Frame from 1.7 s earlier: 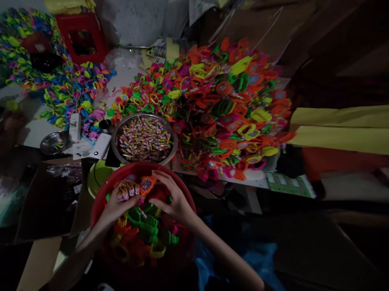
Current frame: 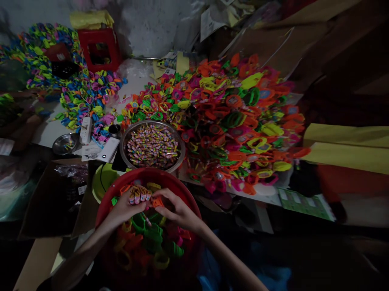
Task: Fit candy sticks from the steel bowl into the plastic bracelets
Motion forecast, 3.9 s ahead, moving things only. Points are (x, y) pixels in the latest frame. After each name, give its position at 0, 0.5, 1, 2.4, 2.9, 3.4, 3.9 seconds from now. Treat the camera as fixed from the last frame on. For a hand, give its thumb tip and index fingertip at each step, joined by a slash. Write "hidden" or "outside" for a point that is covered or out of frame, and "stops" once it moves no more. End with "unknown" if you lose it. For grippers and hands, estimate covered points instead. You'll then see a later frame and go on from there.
bunch of candy sticks: (139, 195) (140, 201) (141, 208) (140, 214) (140, 222) (140, 224) (121, 197)
orange plastic bracelet: (156, 202) (165, 201) (166, 204) (165, 206) (157, 213) (155, 213) hidden
left hand: (149, 202)/(146, 193) (148, 205)/(146, 197) (140, 210)/(145, 200) (138, 214)/(147, 206) (136, 220)/(145, 214) (133, 220)/(146, 216) (128, 201)/(127, 197)
right hand: (157, 207)/(153, 198) (158, 208)/(154, 194) (157, 211)/(154, 203) (156, 211)/(158, 208) (153, 216)/(152, 215) (156, 214)/(151, 215) unknown

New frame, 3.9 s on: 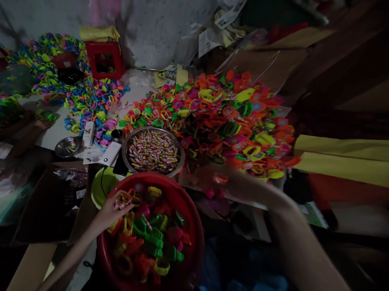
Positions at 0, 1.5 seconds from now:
bunch of candy sticks: (123, 200) (139, 207)
left hand: (131, 203)/(129, 200) (138, 210)/(146, 202)

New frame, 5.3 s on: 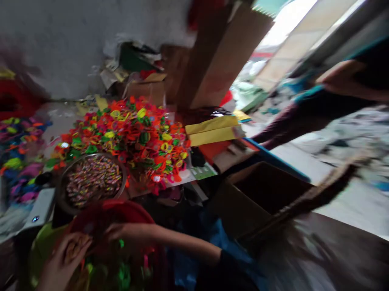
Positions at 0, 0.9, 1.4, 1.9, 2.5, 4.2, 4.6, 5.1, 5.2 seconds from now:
bunch of candy sticks: (75, 247) (81, 251) (90, 252) (88, 250) (88, 247) (94, 263) (69, 259) stops
pink plastic bracelet: hidden (106, 227) (110, 230) (111, 237) (112, 237) (117, 247) hidden hidden hidden
left hand: (88, 246)/(82, 241) (94, 243)/(94, 238) (101, 246)/(101, 236) (98, 243)/(98, 241) (96, 245)/(95, 242) (96, 265)/(100, 257) (79, 259)/(78, 256) (80, 258)/(82, 258) (81, 257)/(82, 258)
right hand: (114, 227)/(113, 221) (112, 234)/(111, 230) (111, 236)/(109, 232) (105, 247)/(106, 239) (104, 251)/(99, 234) (109, 259)/(108, 256) (135, 200)/(133, 197) (112, 234)/(109, 224) (116, 232)/(111, 226)

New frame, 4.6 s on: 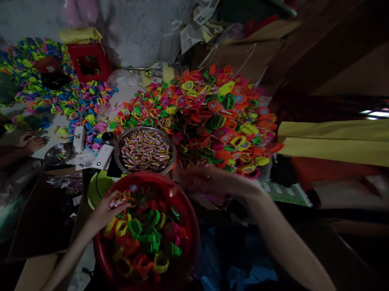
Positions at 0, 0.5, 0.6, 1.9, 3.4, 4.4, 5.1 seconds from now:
bunch of candy sticks: (120, 199) (120, 200) (121, 201) (140, 198) (149, 210) (147, 213) (131, 207)
left hand: (128, 203)/(126, 200) (128, 202)/(128, 202) (129, 202)/(127, 202) (149, 201)/(146, 198) (138, 206)/(158, 201) (138, 211)/(150, 204) (136, 210)/(136, 208)
right hand: (191, 180)/(187, 177) (152, 198)/(150, 189) (154, 198)/(150, 191) (162, 208)/(158, 196) (163, 203)/(161, 197) (162, 206)/(158, 204) (172, 224)/(175, 227)

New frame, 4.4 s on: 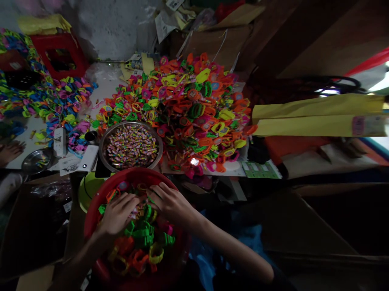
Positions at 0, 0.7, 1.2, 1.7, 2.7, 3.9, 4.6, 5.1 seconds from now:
bunch of candy sticks: (137, 210) (121, 207) (118, 205) (119, 204) (125, 203) (131, 209) (109, 197) (118, 202)
yellow plastic bracelet: hidden hidden hidden (141, 191) (145, 199) (145, 204) (196, 62) (166, 68)
left hand: (129, 210)/(140, 201) (127, 209)/(127, 207) (117, 208)/(123, 200) (120, 207)/(124, 197) (133, 203)/(135, 198) (131, 212)/(133, 211) (117, 198)/(114, 198) (124, 204)/(128, 200)
right hand: (152, 201)/(148, 199) (163, 217)/(166, 219) unknown

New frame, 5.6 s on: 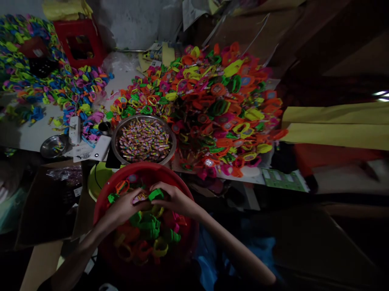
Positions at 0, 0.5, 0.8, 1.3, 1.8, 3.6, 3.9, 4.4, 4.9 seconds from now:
bunch of candy sticks: (141, 196) (139, 195) (137, 194) (136, 194) (135, 192) (127, 203) (126, 205) (127, 204) (134, 197)
green plastic bracelet: (156, 195) (156, 192) (158, 195) (156, 198) (155, 199) hidden (212, 60) (194, 63) (194, 63)
green plastic bracelet: hidden hidden hidden hidden hidden hidden hidden (141, 186) (149, 192)
left hand: (147, 201)/(148, 197) (147, 198)/(144, 196) (145, 196)/(144, 195) (146, 197)/(144, 196) (146, 197)/(144, 196) (133, 205)/(135, 204) (133, 206)/(135, 204) (133, 204)/(135, 200) (141, 198)/(142, 190)
right hand: (152, 203)/(151, 194) (154, 196)/(153, 193) (150, 202)/(151, 192) (148, 207)/(147, 194) (148, 207)/(147, 195) (186, 192)/(180, 189) (198, 143)/(199, 130) (149, 188)/(145, 185) (147, 197)/(144, 191)

